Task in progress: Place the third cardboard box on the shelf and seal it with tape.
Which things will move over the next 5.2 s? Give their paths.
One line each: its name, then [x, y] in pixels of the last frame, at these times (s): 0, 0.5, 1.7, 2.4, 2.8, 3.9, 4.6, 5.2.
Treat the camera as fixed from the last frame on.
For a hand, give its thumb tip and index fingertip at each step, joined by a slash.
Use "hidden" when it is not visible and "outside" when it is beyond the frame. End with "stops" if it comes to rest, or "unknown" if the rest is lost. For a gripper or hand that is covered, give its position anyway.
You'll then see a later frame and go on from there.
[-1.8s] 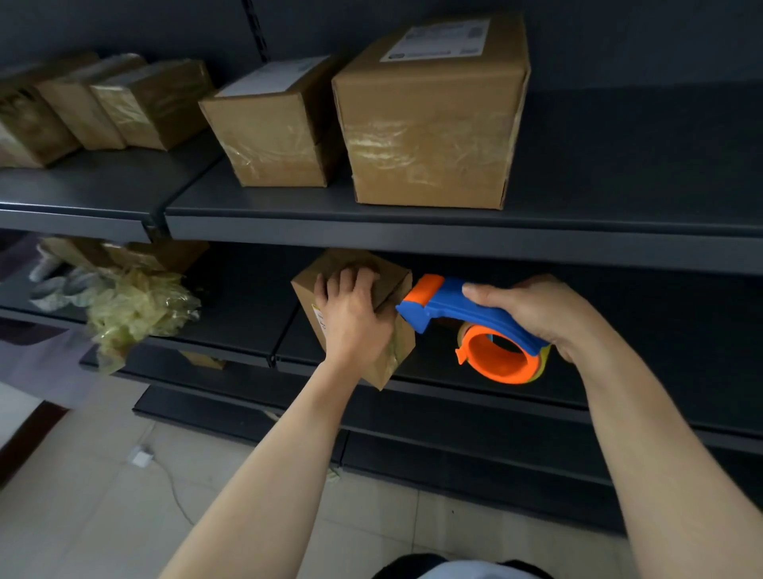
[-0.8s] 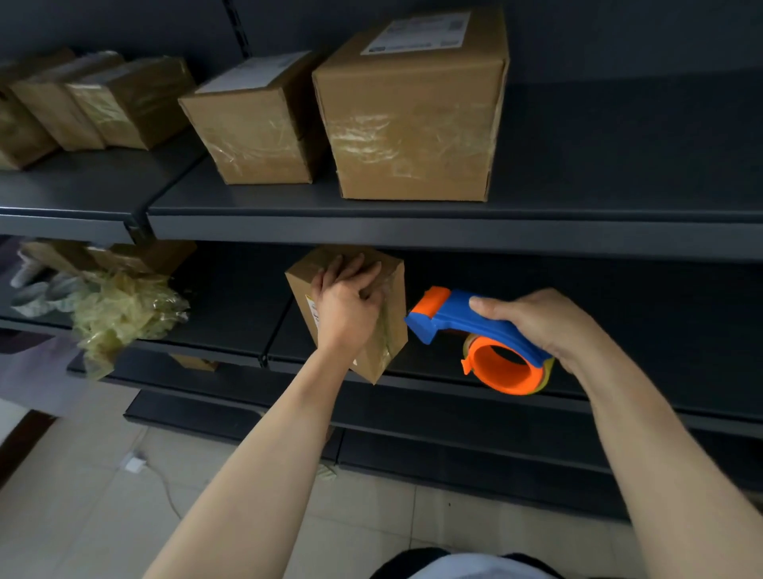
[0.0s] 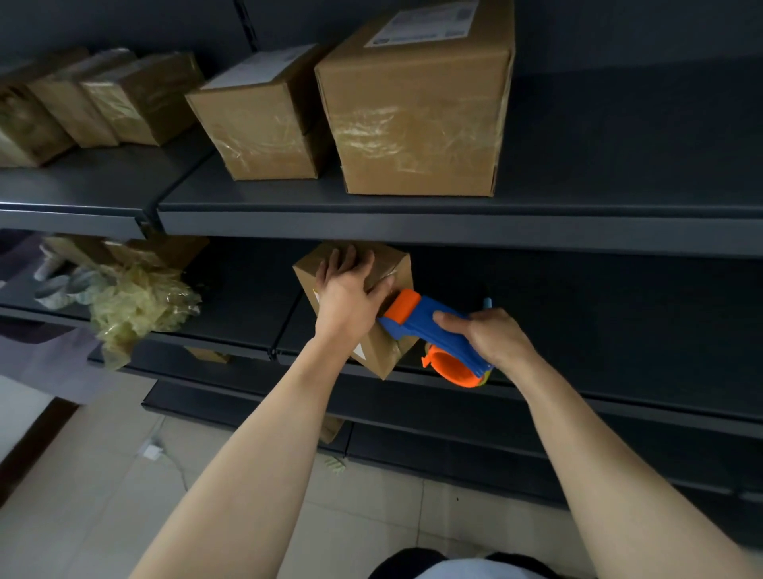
cardboard box with white shipping label: [356, 307] [398, 333] [408, 328] stops
blue and orange tape dispenser: [439, 335] [422, 313] [541, 365] [570, 330] [570, 340] stops
left hand: [389, 275]/[367, 247] [357, 280]/[361, 294] [378, 271]/[363, 288] [365, 274]/[357, 296] [398, 287]/[340, 297] [355, 275]/[343, 290] [336, 275]/[345, 305] [355, 284]/[345, 301]
right hand: [432, 313]/[452, 337] [400, 280]/[440, 291] [509, 339]/[547, 358] [559, 348]/[574, 336] [406, 295]/[467, 300] [472, 286]/[466, 307] [457, 287]/[461, 311] [466, 292]/[470, 314]

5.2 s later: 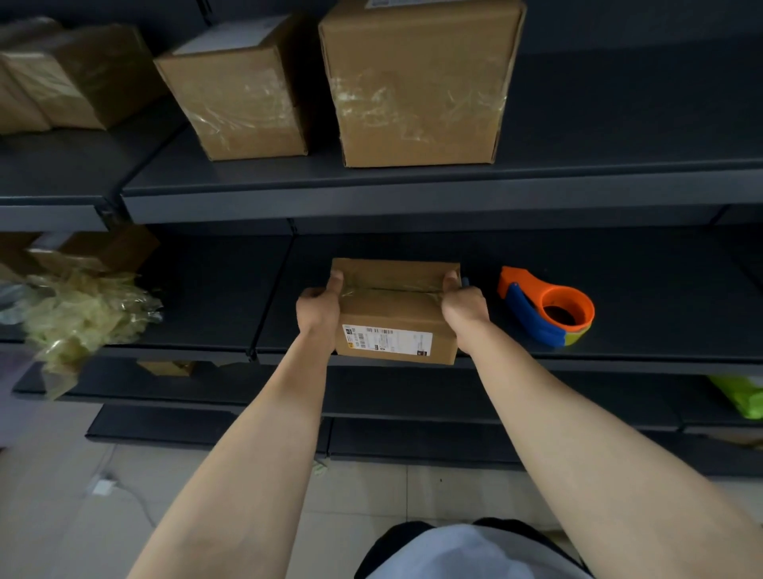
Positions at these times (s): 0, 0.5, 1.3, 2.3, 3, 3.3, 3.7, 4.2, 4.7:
cardboard box with white shipping label: [395, 309] [397, 309] [387, 299] [398, 290] [401, 296] [422, 299] [474, 263] [547, 138] [567, 73]
left hand: [341, 270]/[329, 289] [338, 264]/[339, 283] [341, 296]/[352, 317] [373, 354]/[345, 305] [399, 429]/[349, 356] [460, 532]/[410, 444] outside/[564, 537] outside [725, 176]/[670, 57]
right hand: [452, 269]/[454, 291] [453, 277]/[449, 299] [432, 288]/[473, 270] [384, 350]/[418, 305] [419, 408]/[450, 351] [491, 507]/[520, 419] outside/[728, 499] outside outside

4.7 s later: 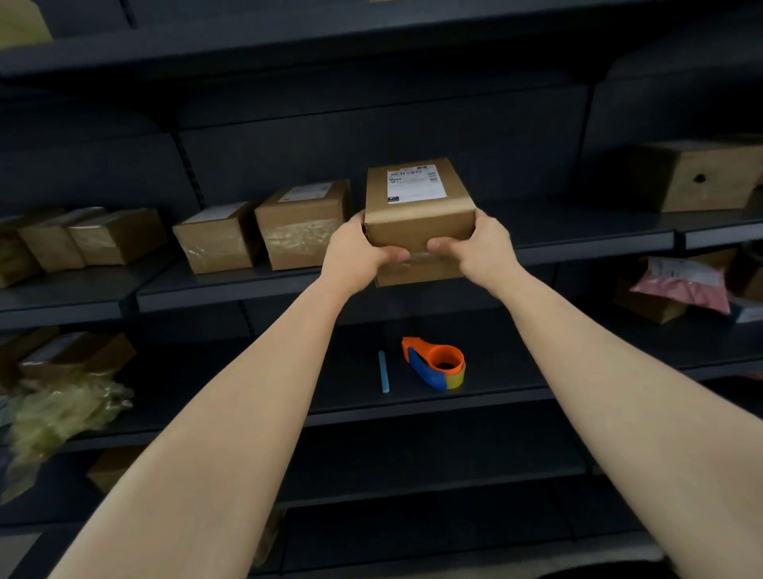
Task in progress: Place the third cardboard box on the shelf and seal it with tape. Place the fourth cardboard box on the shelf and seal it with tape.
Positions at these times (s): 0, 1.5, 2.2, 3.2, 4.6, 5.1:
left hand: [408, 253]/[385, 216] [461, 240]/[420, 202] outside outside outside outside
right hand: [427, 239]/[448, 211] [483, 232]/[534, 192] outside outside outside outside

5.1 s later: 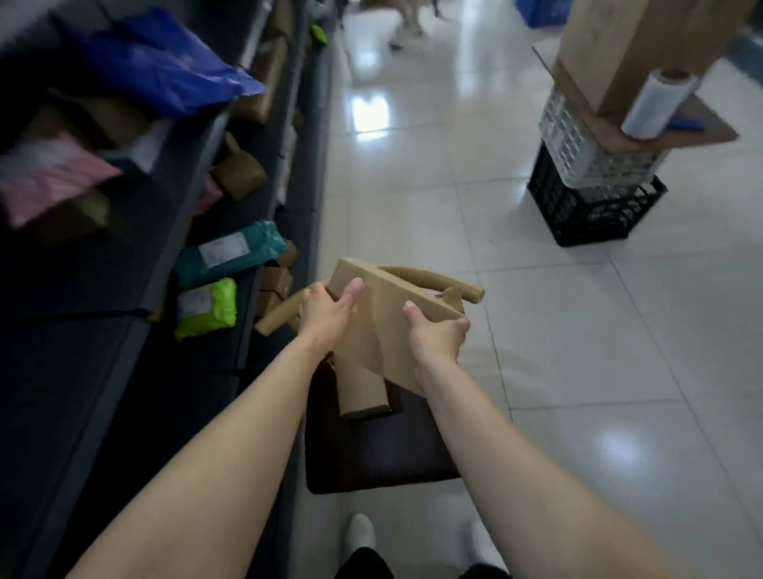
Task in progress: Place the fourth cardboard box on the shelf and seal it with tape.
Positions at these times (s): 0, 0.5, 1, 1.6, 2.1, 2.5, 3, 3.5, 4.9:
plain cardboard box with torn corner: [389, 322] [191, 330] outside outside outside outside outside outside outside
left hand: [357, 276]/[325, 282] [67, 321]/[63, 368] unknown
right hand: [408, 300]/[449, 314] [203, 261]/[284, 216] outside outside outside outside outside outside outside

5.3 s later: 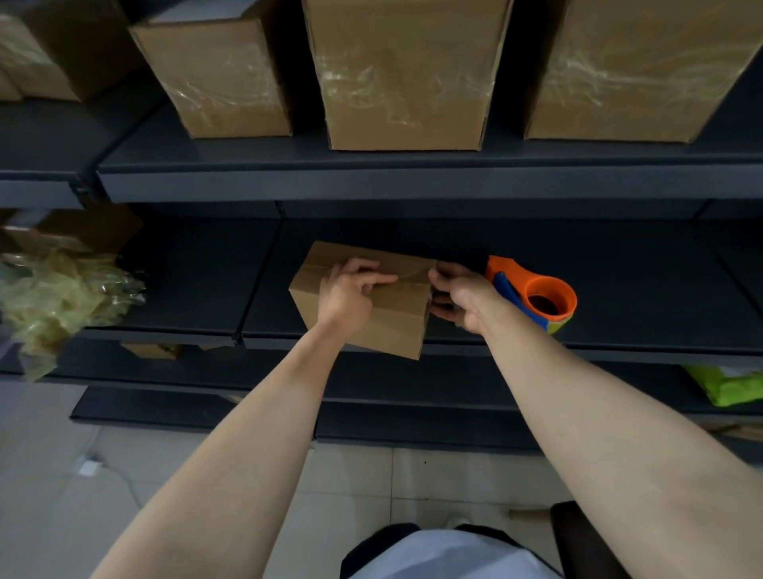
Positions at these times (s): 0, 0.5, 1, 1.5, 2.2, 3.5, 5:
blue and orange tape dispenser: [535, 294] [535, 294] [535, 294] [527, 287] [485, 273] [502, 285] [526, 306]
left hand: [361, 281]/[394, 275] [408, 273]/[391, 275] [405, 272]/[389, 276] [408, 268]/[391, 272] [428, 237]/[438, 253] [380, 253]/[365, 257] [434, 273]/[407, 273]
right hand: [426, 275]/[425, 266] [420, 274]/[434, 262] [473, 277]/[477, 268] [538, 301]/[539, 294] [516, 237]/[512, 268] [518, 242]/[524, 278] [542, 272]/[551, 307]

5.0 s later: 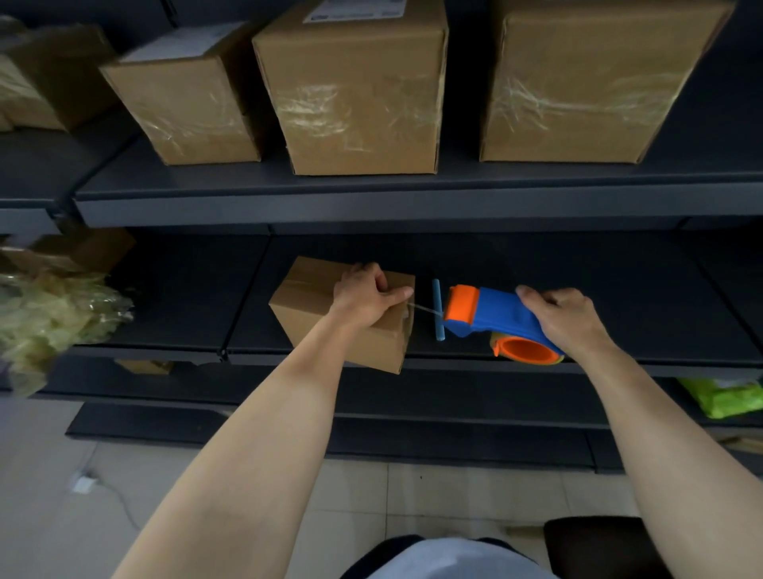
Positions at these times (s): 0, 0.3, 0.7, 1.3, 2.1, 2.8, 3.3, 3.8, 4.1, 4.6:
blue and orange tape dispenser: [503, 320] [508, 323] [471, 336] [463, 341] [514, 315] [469, 315] [459, 319] [508, 317] [462, 292] [447, 298]
left hand: [410, 288]/[384, 289] [409, 289]/[384, 288] [415, 294]/[382, 277] [418, 306]/[382, 271] [409, 305]/[382, 272] [392, 281]/[394, 279] [401, 281]/[403, 295] [328, 263]/[325, 269] [291, 252]/[288, 249] [292, 267]/[269, 253]
right hand: [515, 286]/[526, 321] [523, 288]/[539, 324] [477, 297]/[494, 323] [446, 304]/[461, 333] [493, 338]/[512, 329] [489, 296]/[496, 329] [478, 282]/[480, 321] [508, 290]/[522, 316] [465, 265]/[478, 286] [449, 272]/[469, 296]

